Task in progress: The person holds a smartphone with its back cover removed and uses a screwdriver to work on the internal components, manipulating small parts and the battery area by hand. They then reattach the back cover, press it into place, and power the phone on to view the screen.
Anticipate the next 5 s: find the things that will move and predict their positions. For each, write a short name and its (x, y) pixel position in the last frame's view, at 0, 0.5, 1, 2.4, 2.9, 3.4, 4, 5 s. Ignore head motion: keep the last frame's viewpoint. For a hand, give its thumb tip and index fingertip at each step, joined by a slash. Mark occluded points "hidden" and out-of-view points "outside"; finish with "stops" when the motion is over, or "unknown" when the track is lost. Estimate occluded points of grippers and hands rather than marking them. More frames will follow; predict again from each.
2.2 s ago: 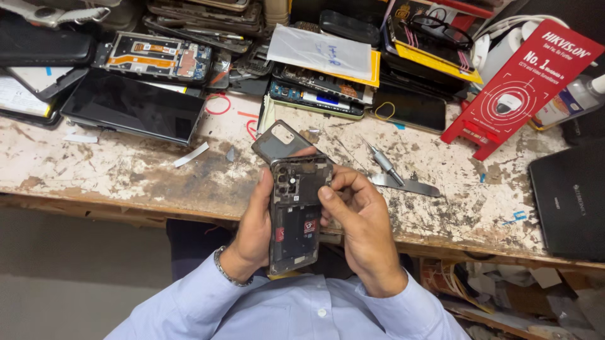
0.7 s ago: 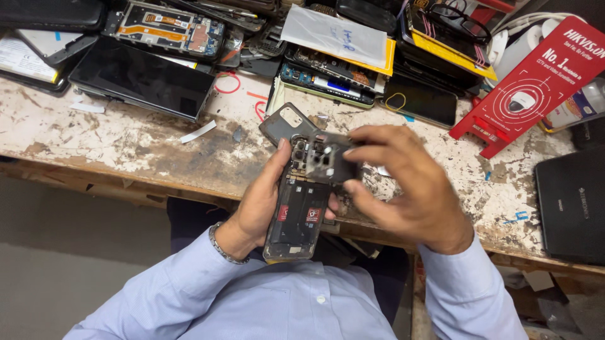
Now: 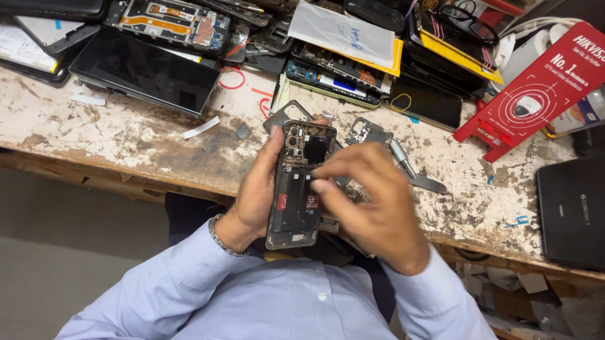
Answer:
opened smartphone with exposed battery: (300, 184) (299, 186) (305, 184) (293, 169) (272, 140) (253, 123) (274, 105) (281, 110)
silver precision screwdriver: (399, 154) (399, 154) (399, 154) (399, 154) (399, 154) (399, 154) (435, 141) (355, 163)
narrow black speaker cover: (291, 240) (296, 238) (297, 239) (289, 227) (292, 200) (292, 179) (303, 164) (305, 171)
left hand: (274, 126)/(326, 121) (281, 134)/(326, 124) (272, 127)/(327, 121) (251, 114)/(310, 98) (210, 95)/(269, 63) (214, 103)/(295, 98) (224, 87)/(312, 78) (241, 106)/(315, 86)
right hand: (322, 186)/(324, 177) (300, 185)/(297, 171) (337, 172)/(341, 164) (342, 166)/(338, 149) (321, 200)/(316, 171) (359, 170)/(359, 162) (423, 143)/(432, 135) (352, 167)/(361, 157)

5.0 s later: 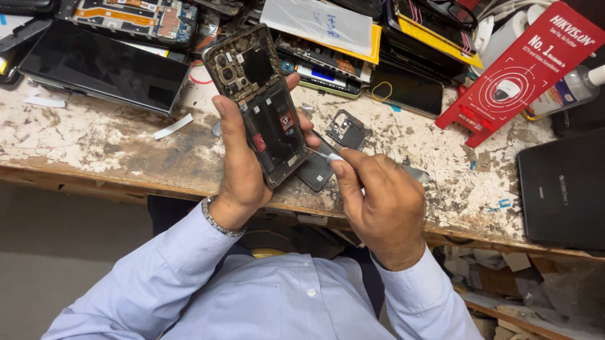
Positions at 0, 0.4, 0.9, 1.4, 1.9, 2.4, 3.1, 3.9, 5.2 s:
opened smartphone with exposed battery: (258, 105) (259, 104) (258, 104) (260, 104) (290, 119) (270, 112) (272, 110) (269, 107) (275, 114)
silver precision screwdriver: (335, 159) (337, 159) (340, 159) (342, 160) (346, 171) (349, 182) (349, 179) (350, 174) (341, 188)
narrow black speaker cover: (287, 167) (288, 166) (287, 165) (288, 166) (297, 181) (291, 174) (293, 173) (290, 170) (293, 176)
left hand: (213, 103)/(293, 78) (214, 100)/(294, 78) (212, 99)/(292, 77) (212, 93)/(296, 77) (252, 105)/(322, 100) (216, 88)/(308, 91) (219, 86)/(309, 89) (218, 84)/(307, 87) (225, 86)/(312, 98)
right hand: (335, 160)/(343, 150) (340, 171)/(339, 145) (343, 164)/(351, 141) (341, 166)/(344, 152) (346, 178)/(347, 165) (346, 187)/(350, 174) (345, 187)/(346, 163) (339, 180)/(355, 158) (337, 195)/(343, 182)

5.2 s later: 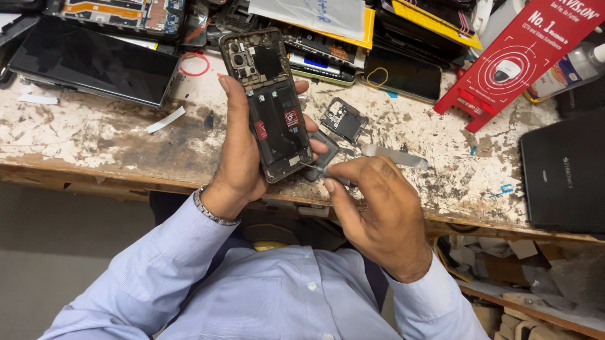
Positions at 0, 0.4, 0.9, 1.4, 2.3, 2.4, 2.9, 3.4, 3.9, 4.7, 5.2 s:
opened smartphone with exposed battery: (268, 104) (268, 103) (269, 102) (271, 101) (264, 103) (270, 108) (275, 110) (274, 108) (272, 108) (270, 106) (281, 114)
silver precision screwdriver: (333, 175) (333, 174) (332, 171) (334, 166) (346, 161) (345, 157) (334, 172) (333, 169) (331, 166) (342, 166) (342, 166)
left hand: (215, 77)/(306, 87) (217, 77)/(305, 85) (220, 76)/(305, 84) (222, 74)/(307, 82) (217, 76)/(300, 84) (226, 84)/(306, 87) (231, 81)/(310, 90) (227, 82)/(310, 90) (228, 79)/(308, 88) (223, 78)/(306, 88) (239, 86)/(314, 97)
right hand: (332, 184)/(338, 170) (327, 183)/(336, 170) (329, 186)/(339, 162) (330, 174)/(343, 149) (348, 172)/(348, 162) (346, 165)/(346, 155) (338, 181)/(339, 169) (330, 175)/(336, 161) (329, 177)/(340, 153) (337, 174)/(343, 162) (339, 173)/(343, 161)

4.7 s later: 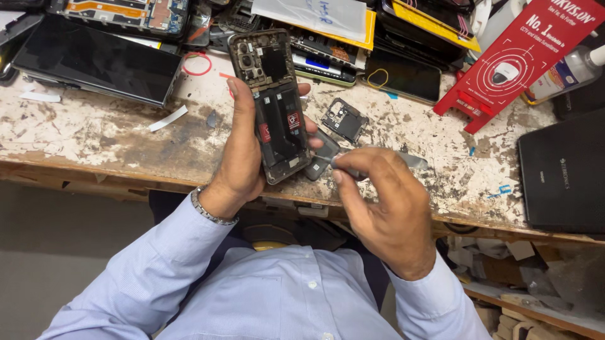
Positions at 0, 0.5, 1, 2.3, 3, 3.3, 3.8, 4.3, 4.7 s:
opened smartphone with exposed battery: (271, 106) (282, 114) (275, 112) (278, 108) (280, 107) (272, 111) (281, 115) (258, 104) (261, 104)
silver precision screwdriver: (343, 165) (343, 165) (329, 175) (327, 171) (326, 174) (348, 159) (352, 171) (374, 173) (368, 173)
narrow black speaker cover: (288, 167) (293, 174) (290, 171) (290, 170) (292, 170) (285, 172) (291, 174) (279, 131) (280, 131)
left hand: (225, 77)/(307, 88) (242, 85)/(315, 97) (230, 86)/(310, 94) (236, 77)/(313, 92) (236, 78)/(313, 93) (231, 85)/(307, 96) (239, 84)/(313, 100) (202, 78)/(284, 85) (203, 75)/(288, 85)
right hand: (338, 173)/(344, 161) (340, 172)/(343, 160) (327, 185)/(332, 171) (315, 185)/(330, 151) (327, 183)/(329, 170) (350, 168)/(350, 160) (351, 179)/(353, 170) (376, 177)/(386, 168) (368, 179)/(378, 167)

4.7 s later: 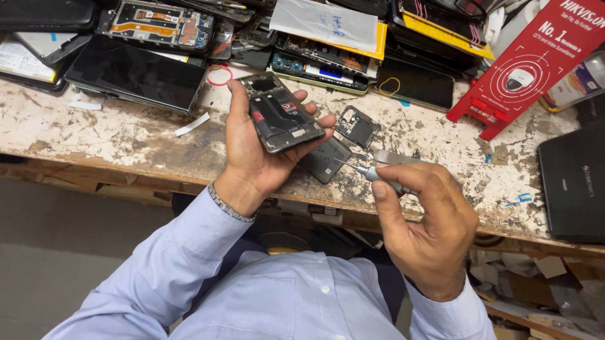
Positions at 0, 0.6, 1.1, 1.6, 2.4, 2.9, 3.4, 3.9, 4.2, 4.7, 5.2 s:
opened smartphone with exposed battery: (276, 111) (274, 95) (278, 96) (279, 98) (283, 98) (305, 122) (293, 112) (293, 110) (293, 109) (294, 106) (298, 104)
silver precision screwdriver: (377, 176) (320, 174) (322, 175) (320, 171) (326, 172) (348, 165) (340, 187) (318, 188) (311, 186) (318, 180) (330, 198)
narrow black speaker cover: (294, 137) (302, 155) (301, 158) (301, 158) (304, 160) (301, 183) (302, 171) (303, 170) (302, 169) (303, 166) (306, 165)
left hand: (224, 85)/(302, 94) (215, 85)/(310, 71) (224, 88)/(314, 75) (229, 86)/(313, 78) (232, 82)/(317, 81) (261, 98)/(332, 113) (239, 84)/(324, 98) (239, 82)/(324, 96) (240, 81)/(323, 96) (243, 78)/(323, 91) (246, 78)/(327, 91)
right hand: (377, 181)/(387, 170) (324, 182)/(329, 169) (320, 181)/(324, 163) (317, 187)/(328, 162) (331, 183)/(333, 169) (349, 174)/(350, 161) (341, 196)/(345, 184) (318, 199)/(323, 184) (319, 205)/(316, 183) (325, 195)/(325, 173) (313, 195)/(328, 174)

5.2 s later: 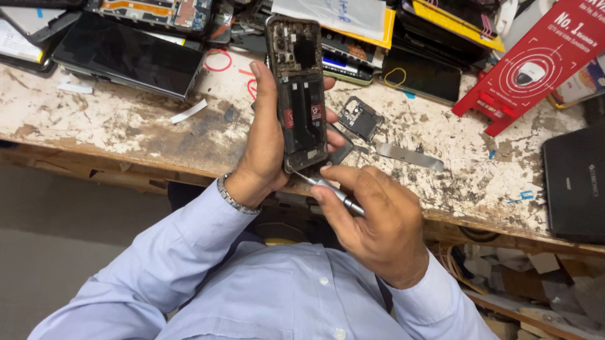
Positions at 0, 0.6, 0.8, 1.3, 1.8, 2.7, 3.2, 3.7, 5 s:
opened smartphone with exposed battery: (300, 93) (295, 93) (288, 96) (305, 115) (286, 104) (301, 109) (315, 118) (316, 117) (285, 89)
silver precision screwdriver: (332, 193) (329, 173) (354, 166) (365, 164) (423, 139) (405, 142) stops
narrow black speaker cover: (306, 158) (303, 157) (297, 158) (298, 176) (293, 164) (298, 176) (301, 183) (301, 184) (355, 152)
left hand: (247, 65)/(330, 81) (244, 63)/(327, 81) (235, 67)/(319, 84) (266, 81)/(335, 107) (229, 75)/(323, 92) (249, 80)/(323, 85) (270, 92)/(342, 115) (274, 86)/(346, 110) (224, 57)/(313, 66)
right hand: (313, 189)/(330, 167) (338, 189)/(338, 177) (361, 177)/(363, 167) (370, 176)/(372, 167) (421, 142)/(435, 146) (319, 187)/(321, 165) (319, 187)/(326, 175) (320, 184)/(326, 178) (371, 165)/(377, 159)

